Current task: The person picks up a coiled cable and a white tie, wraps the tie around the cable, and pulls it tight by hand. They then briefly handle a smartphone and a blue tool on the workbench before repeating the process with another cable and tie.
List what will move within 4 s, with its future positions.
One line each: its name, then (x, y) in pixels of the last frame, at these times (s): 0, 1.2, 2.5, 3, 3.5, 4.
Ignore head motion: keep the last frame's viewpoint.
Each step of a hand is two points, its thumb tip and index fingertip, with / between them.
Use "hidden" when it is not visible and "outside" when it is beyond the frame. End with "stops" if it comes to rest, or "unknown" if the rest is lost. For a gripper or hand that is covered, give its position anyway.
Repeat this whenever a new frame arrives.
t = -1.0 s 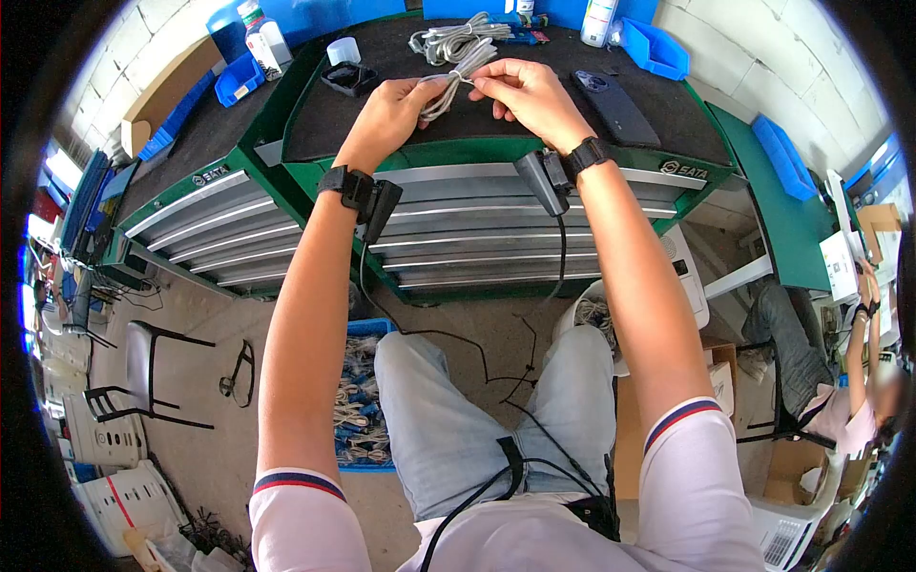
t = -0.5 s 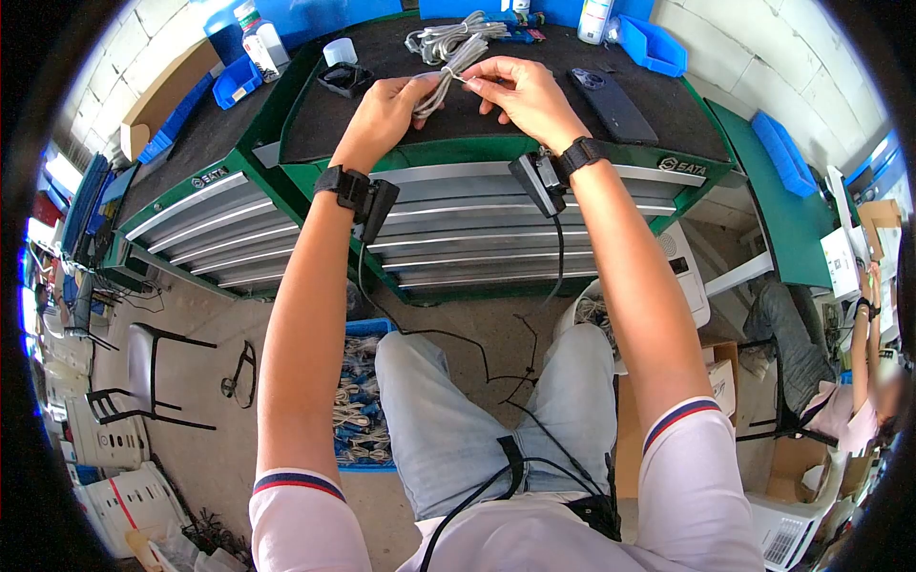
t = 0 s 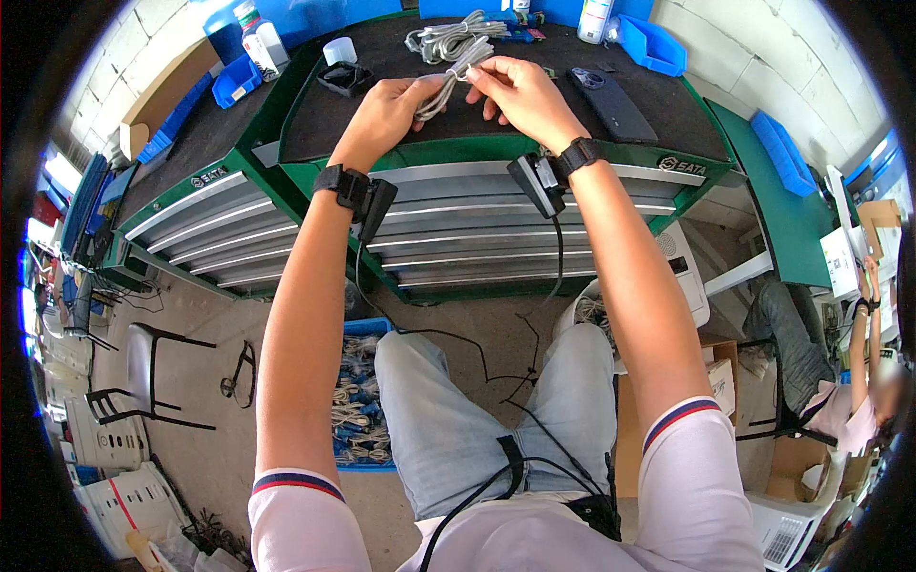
left hand: (431, 80)/(444, 94) (432, 77)/(430, 107) (426, 74)/(428, 110) (431, 77)/(430, 106) (455, 97)/(444, 109) (448, 100)/(443, 100)

